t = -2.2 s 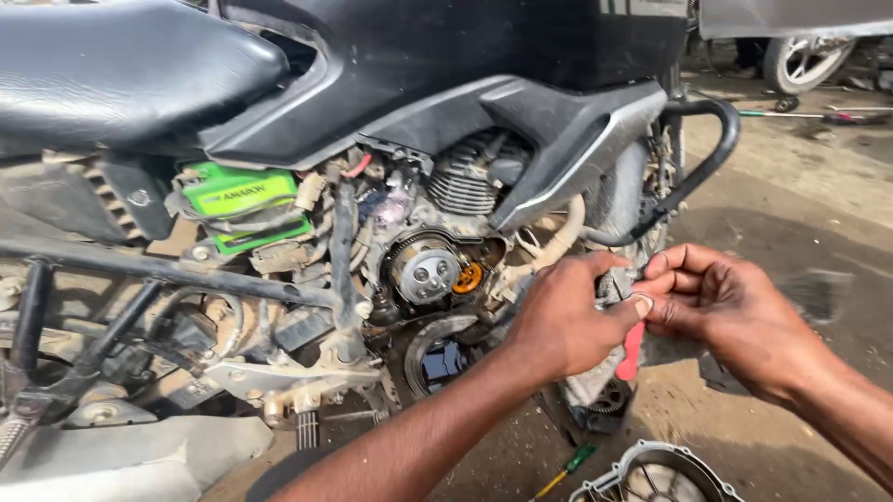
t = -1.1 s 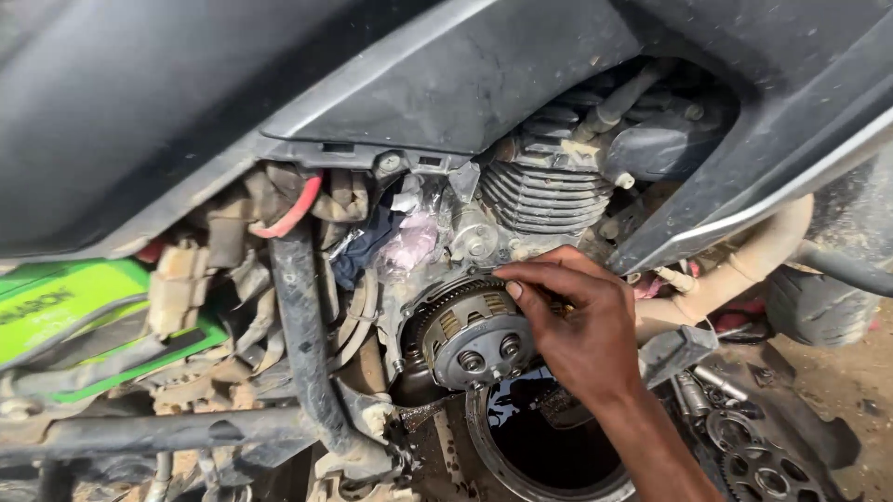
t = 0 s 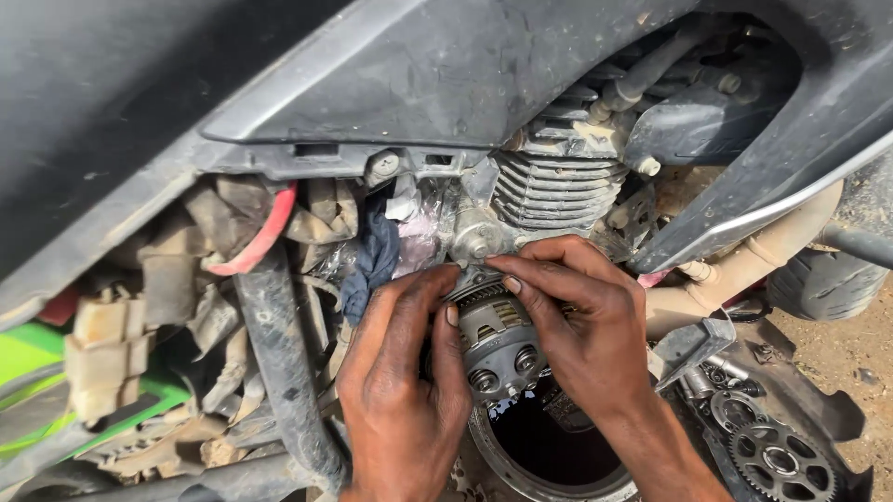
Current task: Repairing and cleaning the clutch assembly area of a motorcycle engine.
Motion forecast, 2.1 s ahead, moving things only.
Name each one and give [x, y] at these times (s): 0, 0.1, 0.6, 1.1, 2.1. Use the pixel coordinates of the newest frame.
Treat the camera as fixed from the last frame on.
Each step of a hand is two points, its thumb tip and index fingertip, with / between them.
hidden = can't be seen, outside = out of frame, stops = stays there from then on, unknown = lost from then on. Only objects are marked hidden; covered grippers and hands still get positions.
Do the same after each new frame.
left hand: [441, 308]/[443, 269] [441, 301]/[451, 258] [465, 285]/[469, 256] [469, 283]/[466, 254] [468, 284]/[468, 261]
right hand: [513, 284]/[500, 251] [506, 284]/[495, 256] [505, 294]/[500, 270] [507, 285]/[505, 265] [507, 287]/[500, 271]

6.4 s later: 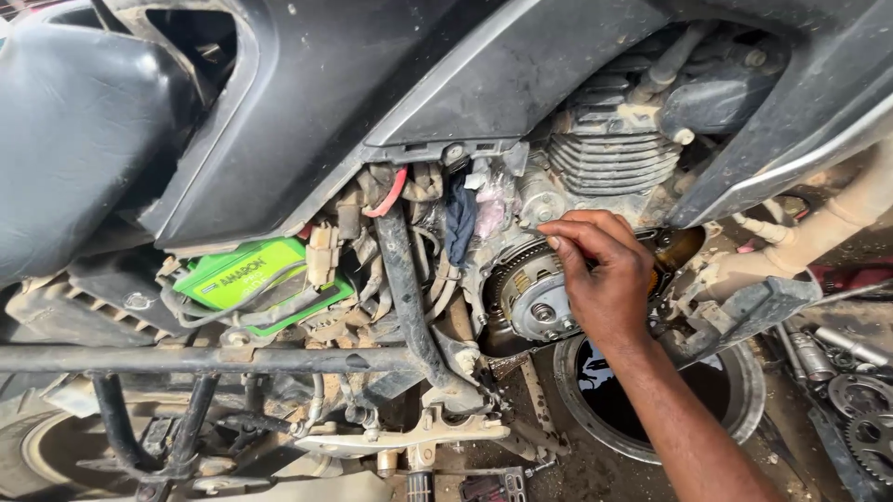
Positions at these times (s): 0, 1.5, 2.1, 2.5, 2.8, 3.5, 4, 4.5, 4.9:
right hand: [551, 238]/[544, 228] [568, 242]/[562, 229] [563, 239]/[555, 222] [560, 242]/[555, 225] [569, 246]/[557, 226] [577, 250]/[555, 227] [570, 247]/[558, 228] stops

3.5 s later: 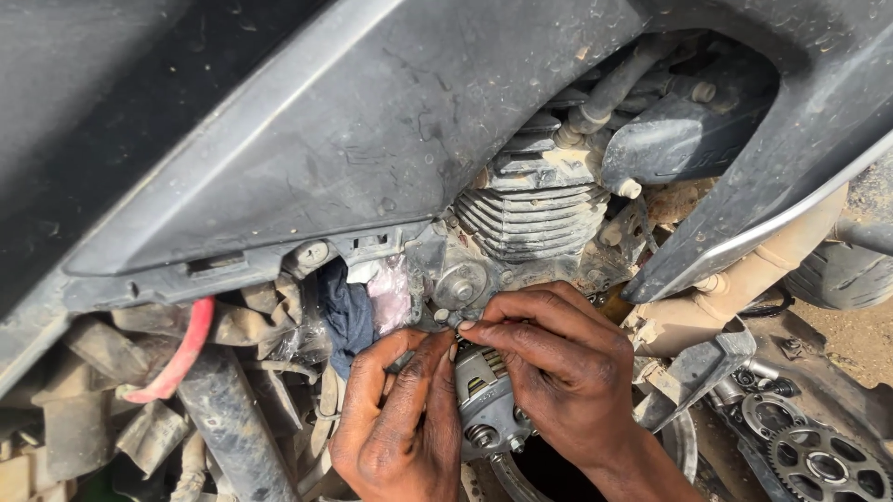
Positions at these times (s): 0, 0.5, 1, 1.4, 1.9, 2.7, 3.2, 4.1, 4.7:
red-handled scraper blade: hidden hidden hidden hidden hidden hidden [476, 420] [493, 439] [462, 424]
left hand: [451, 358]/[438, 328] [447, 360]/[437, 335] [440, 355]/[434, 334] [445, 357]/[436, 336] [438, 353]/[431, 336] [430, 358]/[425, 341] [415, 372]/[433, 342] [456, 472]/[494, 454] [452, 454]/[399, 330]
right hand: [500, 344]/[469, 323] [493, 346]/[476, 326] [491, 346]/[476, 327] [490, 348]/[475, 325] [486, 348]/[471, 326] [494, 346]/[478, 322] [481, 400]/[476, 357] [503, 455]/[503, 404] [509, 437]/[477, 411]

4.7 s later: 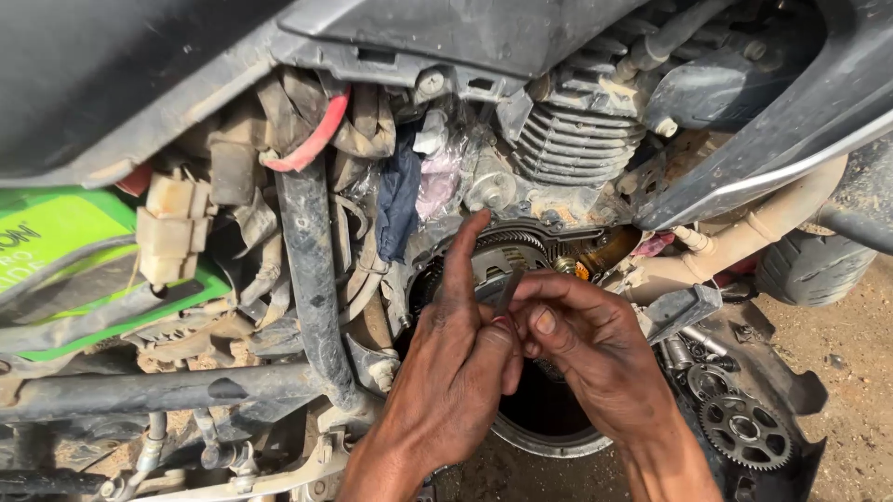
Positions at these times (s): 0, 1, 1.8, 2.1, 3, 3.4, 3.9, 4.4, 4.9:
red-handled scraper blade: [505, 304] [509, 221] hidden hidden hidden hidden hidden hidden hidden
left hand: [499, 319]/[461, 219] [466, 268]/[473, 212] [464, 261]/[477, 209] [492, 231]/[494, 208] [484, 226]/[480, 208] [485, 229]/[481, 208] [483, 235]/[479, 213] stops
right hand: [545, 319]/[515, 300] [550, 233]/[540, 207] [525, 226]/[518, 212] [525, 227]/[521, 211] [516, 226]/[514, 207] [519, 230]/[517, 211] [516, 230]/[514, 212] [521, 232]/[517, 213] [524, 229]/[519, 208]

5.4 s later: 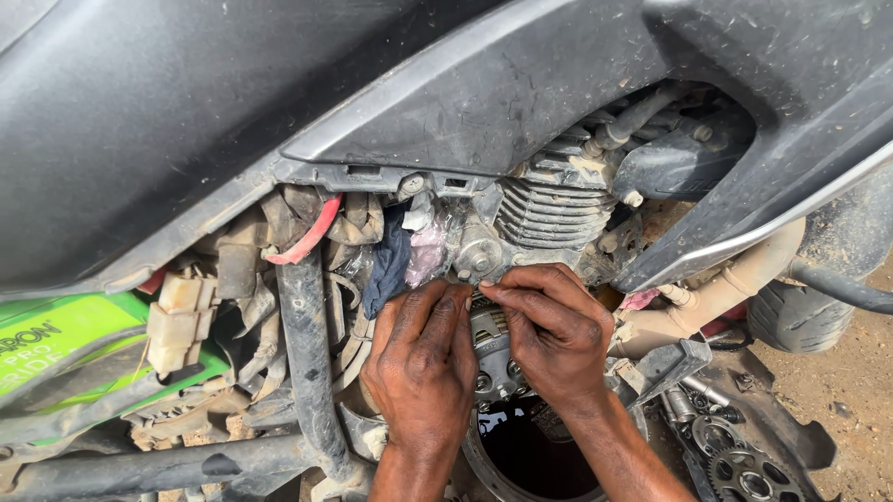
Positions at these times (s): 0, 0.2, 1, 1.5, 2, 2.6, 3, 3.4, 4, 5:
left hand: [461, 305]/[461, 287] [459, 308]/[458, 286] [456, 304]/[457, 286] [454, 309]/[455, 285] [432, 307]/[435, 281] [407, 303]/[409, 268] [406, 301]/[403, 269] [410, 300]/[401, 270] [401, 297]/[397, 267] [409, 298]/[402, 268]

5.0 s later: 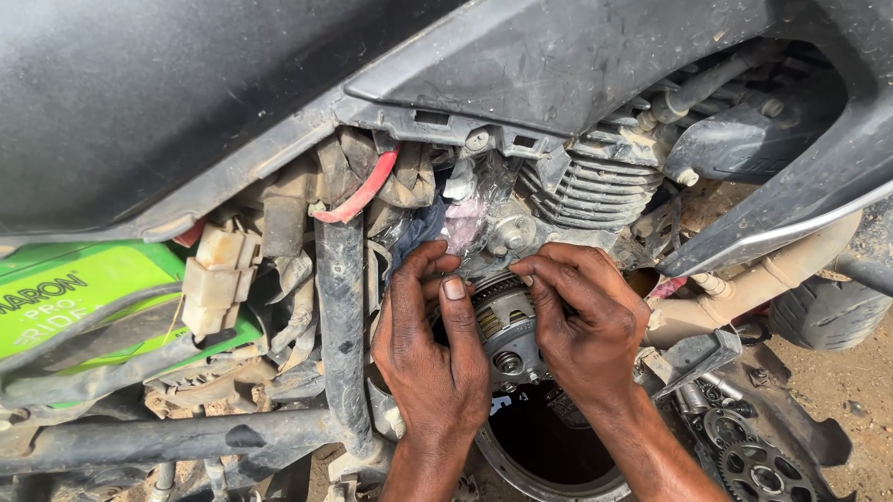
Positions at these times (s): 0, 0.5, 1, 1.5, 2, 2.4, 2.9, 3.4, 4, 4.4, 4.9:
red-handled scraper blade: hidden hidden hidden hidden hidden [558, 352] [505, 452] [407, 448] [448, 420] [451, 373] [451, 376]
left hand: [448, 279]/[440, 247] [449, 279]/[439, 250] [445, 281]/[438, 251] [442, 289]/[426, 250] [442, 296]/[417, 255] [553, 358]/[530, 318] [528, 495]/[487, 396] [428, 449]/[419, 434] [444, 448]/[446, 392] [449, 474]/[468, 422] [453, 455]/[463, 415]
right hand: [525, 277]/[520, 262] [519, 283]/[514, 268] [532, 276]/[526, 259] [528, 279]/[524, 260] [529, 291]/[520, 272] [575, 352]/[569, 314] [513, 475]/[482, 406] [447, 418]/[433, 409] [448, 396]/[439, 383] [454, 371]/[459, 372] [455, 371]/[469, 366]

